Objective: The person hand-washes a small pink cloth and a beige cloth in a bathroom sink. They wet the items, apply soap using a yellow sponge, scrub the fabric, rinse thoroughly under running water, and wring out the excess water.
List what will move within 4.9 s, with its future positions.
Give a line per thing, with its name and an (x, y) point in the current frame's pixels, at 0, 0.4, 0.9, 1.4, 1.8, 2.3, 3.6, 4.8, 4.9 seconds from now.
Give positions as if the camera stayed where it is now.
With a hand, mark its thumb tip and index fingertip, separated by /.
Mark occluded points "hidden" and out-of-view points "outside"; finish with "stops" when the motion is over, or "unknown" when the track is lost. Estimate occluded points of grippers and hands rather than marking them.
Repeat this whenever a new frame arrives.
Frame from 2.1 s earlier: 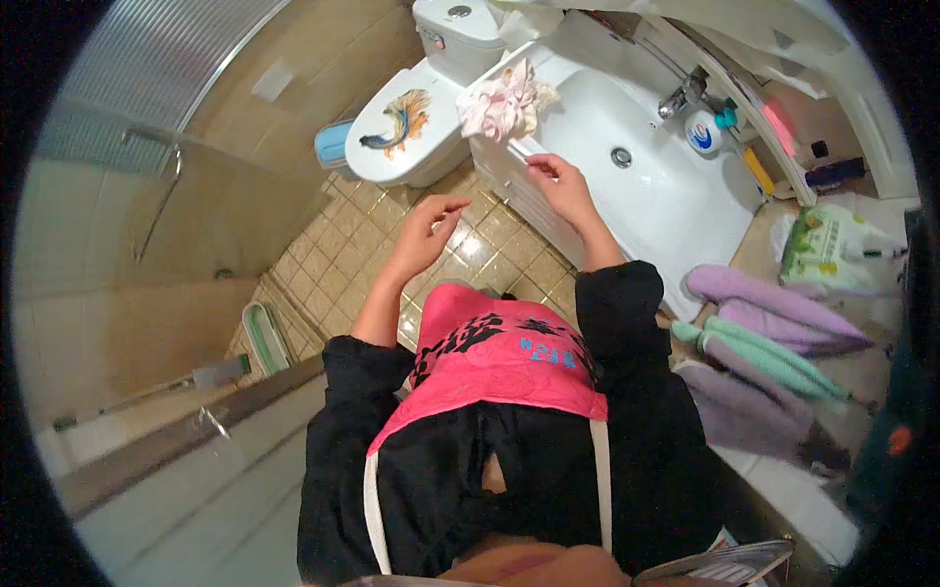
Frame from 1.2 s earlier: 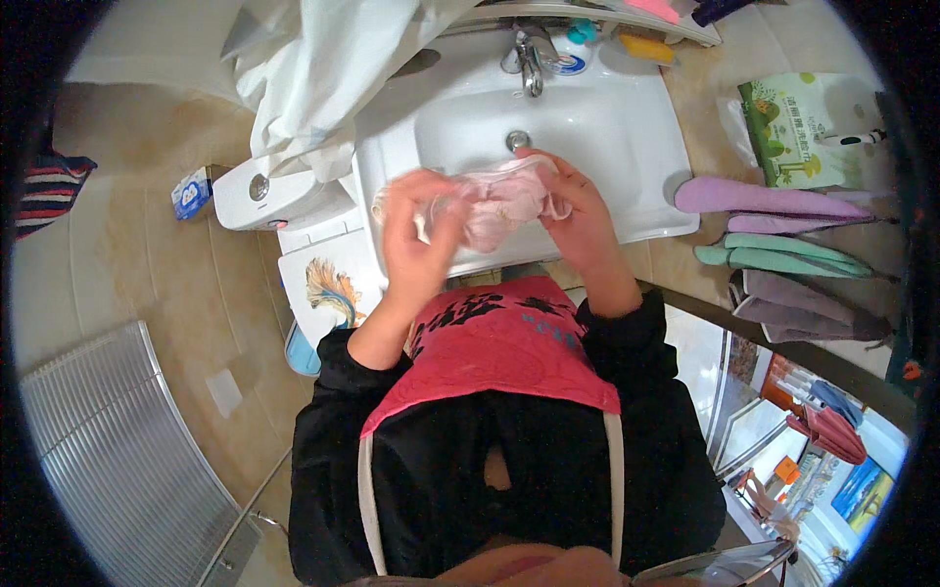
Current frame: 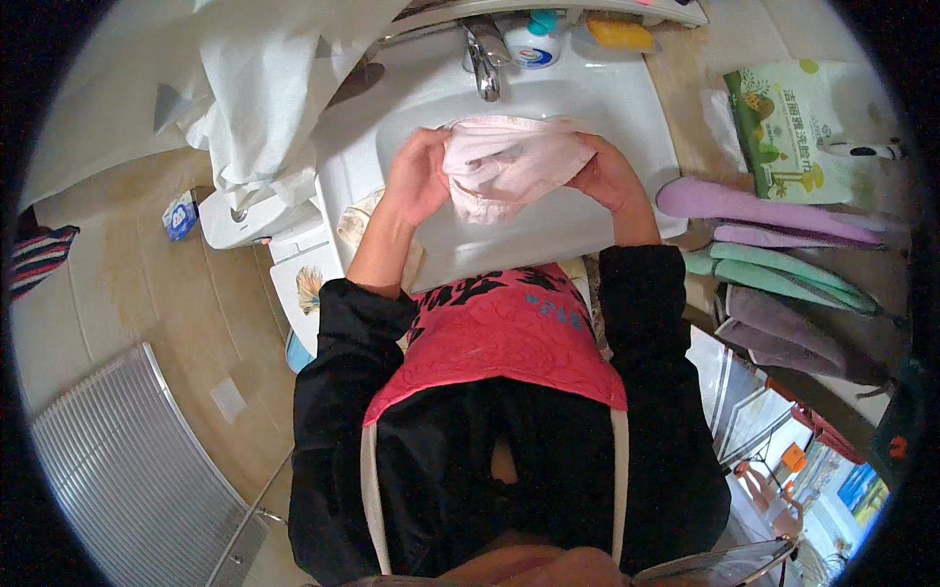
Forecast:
small pink cloth: (507, 164) (524, 168) (522, 186) (483, 162) (483, 186) (492, 138) (503, 127) (465, 141) (467, 142)
left hand: (448, 133)/(480, 129) (479, 136)/(493, 127) (476, 173)/(488, 166) (439, 151)/(465, 151) (445, 159)/(482, 154) (464, 123)/(486, 108) (496, 107)/(493, 110) (452, 125)/(471, 133) (444, 119)/(471, 124)
right hand: (577, 130)/(554, 130) (563, 180)/(551, 178) (556, 160)/(539, 159) (529, 154)/(507, 145) (511, 155)/(495, 152) (534, 56)/(513, 51) (487, 128)/(487, 114) (594, 59)/(616, 30) (597, 61)/(618, 26)

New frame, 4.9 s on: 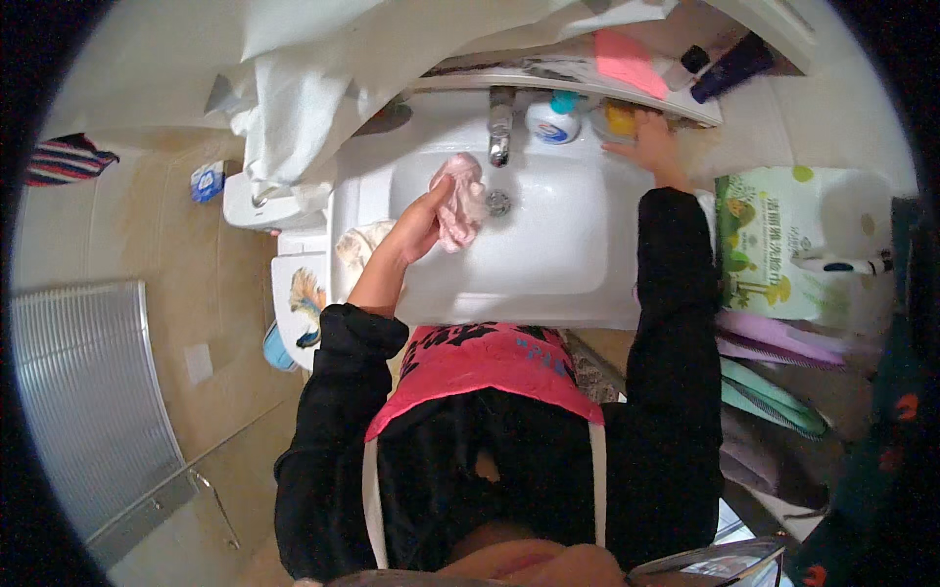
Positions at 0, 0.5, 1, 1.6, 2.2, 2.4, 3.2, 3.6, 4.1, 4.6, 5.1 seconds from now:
small pink cloth: (460, 201) (457, 204) (474, 206) (487, 230) (500, 243) (506, 208) (462, 181) (435, 217) (472, 211) (481, 241) (447, 230)
yellow soap bar: (621, 119) (605, 146) (484, 218) (505, 238) (541, 245) (516, 252) (561, 232) (634, 141) (629, 125) stops
left hand: (445, 176)/(471, 185) (426, 176)/(468, 173) (475, 200)/(504, 225) (491, 199)/(516, 216) (489, 207)/(524, 219) (513, 215)/(519, 214) (477, 186)/(483, 196) (445, 213)/(450, 218) (463, 187)/(483, 182) (490, 212)/(498, 221) (458, 220)/(460, 220)
right hand: (606, 145)/(636, 113) (579, 150)/(601, 134) (481, 214)/(502, 194) (514, 204)/(544, 192) (558, 207)/(546, 197) (546, 215)/(517, 199) (581, 222)/(565, 200) (635, 124)/(639, 115) (550, 201)/(528, 185) (500, 190)/(497, 203) (477, 252)/(481, 248)

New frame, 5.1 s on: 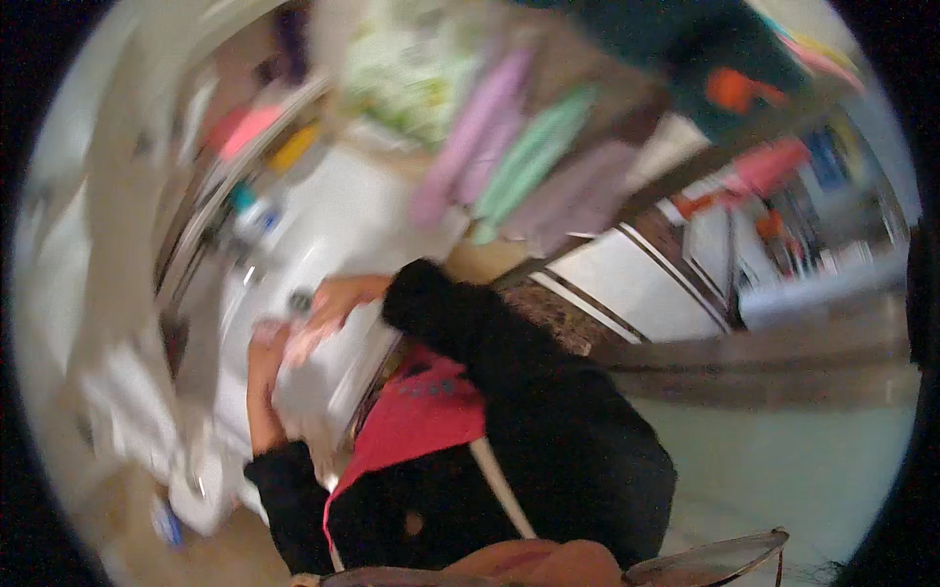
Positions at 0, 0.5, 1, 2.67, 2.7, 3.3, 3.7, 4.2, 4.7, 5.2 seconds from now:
small pink cloth: (291, 340) (294, 304) (308, 304) (309, 310) (312, 309) (311, 317) (298, 301) (287, 320) (303, 324) (292, 315)
left hand: (288, 327)/(292, 326) (279, 314)/(296, 300) (278, 298)/(294, 288) (282, 304)/(295, 293) (286, 300)/(299, 288) (290, 308)/(299, 302) (276, 303)/(287, 285) (265, 316)/(276, 301) (273, 313)/(282, 303) (252, 328)/(261, 313)
right hand: (320, 330)/(323, 325) (294, 322)/(309, 316) (287, 277)/(292, 277) (284, 291)/(297, 300) (283, 276)/(293, 288) (265, 306)/(274, 298) (272, 268)/(272, 288) (282, 336)/(284, 324) (267, 317)/(284, 312) (287, 268)/(274, 293)

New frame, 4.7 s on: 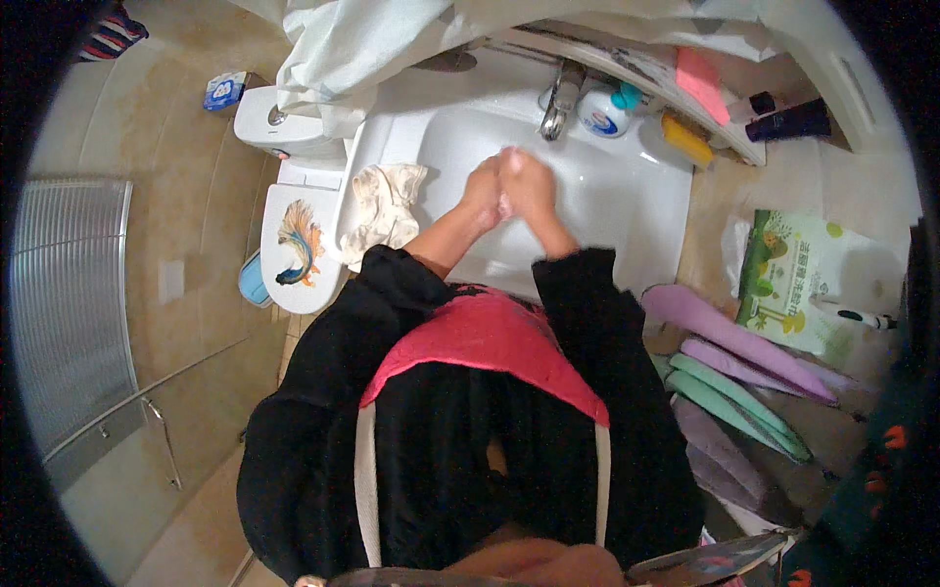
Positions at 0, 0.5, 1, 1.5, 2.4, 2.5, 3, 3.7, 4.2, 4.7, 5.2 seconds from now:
small pink cloth: (504, 194) (514, 182) (501, 157) (526, 176) (516, 202) (507, 166) (529, 181) (518, 204) (522, 165) (522, 197) (526, 159)
left hand: (502, 156)/(516, 163) (481, 140)/(499, 144) (510, 155)/(513, 167) (498, 141)/(507, 146) (520, 160)/(521, 179) (501, 141)/(510, 159) (502, 160)/(512, 140) (519, 157)/(531, 166) (500, 144)/(509, 137) (518, 150)/(526, 164) (514, 156)/(517, 151)
right hand: (500, 154)/(509, 169) (564, 164)/(531, 155) (489, 147)/(496, 169) (567, 148)/(538, 150) (513, 153)/(517, 163) (504, 166)/(507, 172) (587, 182)/(555, 165) (505, 142)/(515, 156) (558, 149)/(544, 149) (512, 138)/(520, 156) (543, 164)/(545, 140)

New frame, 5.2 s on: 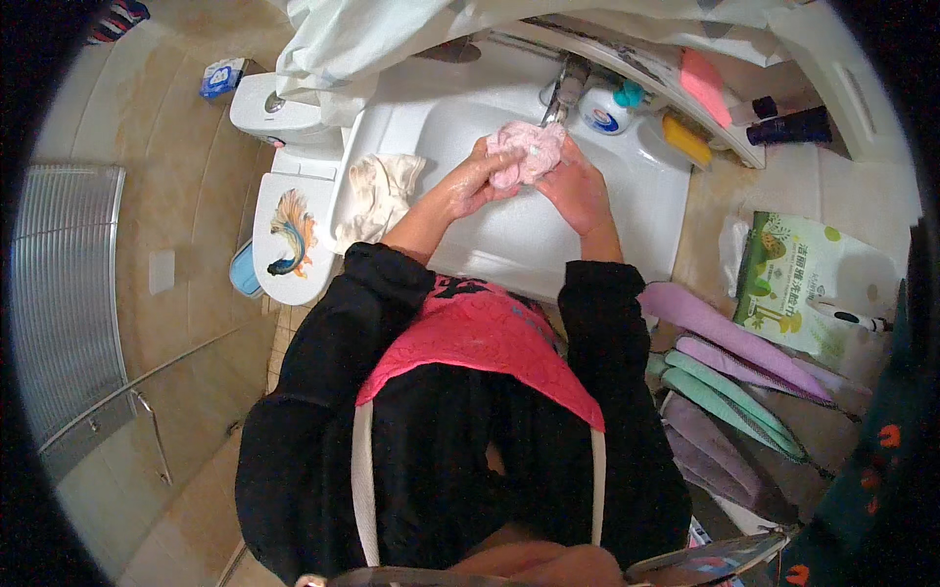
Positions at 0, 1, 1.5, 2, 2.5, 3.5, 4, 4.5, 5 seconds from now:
small pink cloth: (526, 153) (520, 179) (531, 166) (535, 166) (517, 155) (541, 167) (535, 183) (530, 188) (545, 162)
left hand: (514, 149)/(517, 145) (518, 151)/(530, 163) (503, 139)/(513, 129) (495, 127)/(524, 126) (511, 146)/(520, 158) (528, 169)/(519, 122) (532, 173)/(521, 143) (520, 145)/(536, 155) (532, 151)/(531, 142)
right hand: (543, 158)/(546, 134) (521, 128)/(525, 140) (559, 185)/(572, 136) (551, 178)/(558, 154) (495, 155)/(505, 169) (594, 170)/(573, 146) (551, 180)/(566, 153) (525, 141)/(537, 142) (585, 139)/(573, 132)

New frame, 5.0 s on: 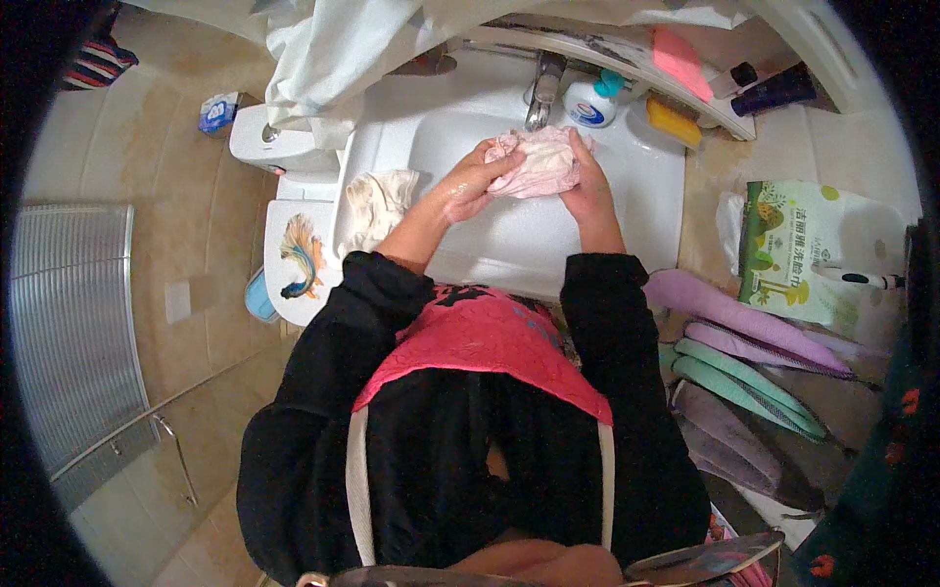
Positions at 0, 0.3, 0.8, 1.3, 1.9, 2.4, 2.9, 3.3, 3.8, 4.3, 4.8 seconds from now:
small pink cloth: (533, 161) (534, 171) (520, 152) (516, 184) (527, 172) (528, 156) (529, 157) (524, 169) (526, 168) (521, 181) (530, 162)
left hand: (517, 153)/(517, 144) (513, 159)/(512, 143) (503, 141)/(517, 150) (501, 154)/(521, 156) (519, 149)/(514, 146) (526, 153)/(521, 161) (536, 112)/(525, 122) (518, 135)/(521, 137) (511, 143)/(517, 152) (518, 145)/(512, 132) (527, 148)/(521, 141)
right hand: (569, 134)/(558, 129) (567, 173)/(564, 152) (510, 157)/(516, 169) (526, 143)/(526, 138) (543, 155)/(530, 152) (537, 142)/(528, 148) (528, 130)/(512, 127) (529, 149)/(523, 150) (528, 150)/(524, 150) (523, 157)/(522, 167) (535, 152)/(528, 154)

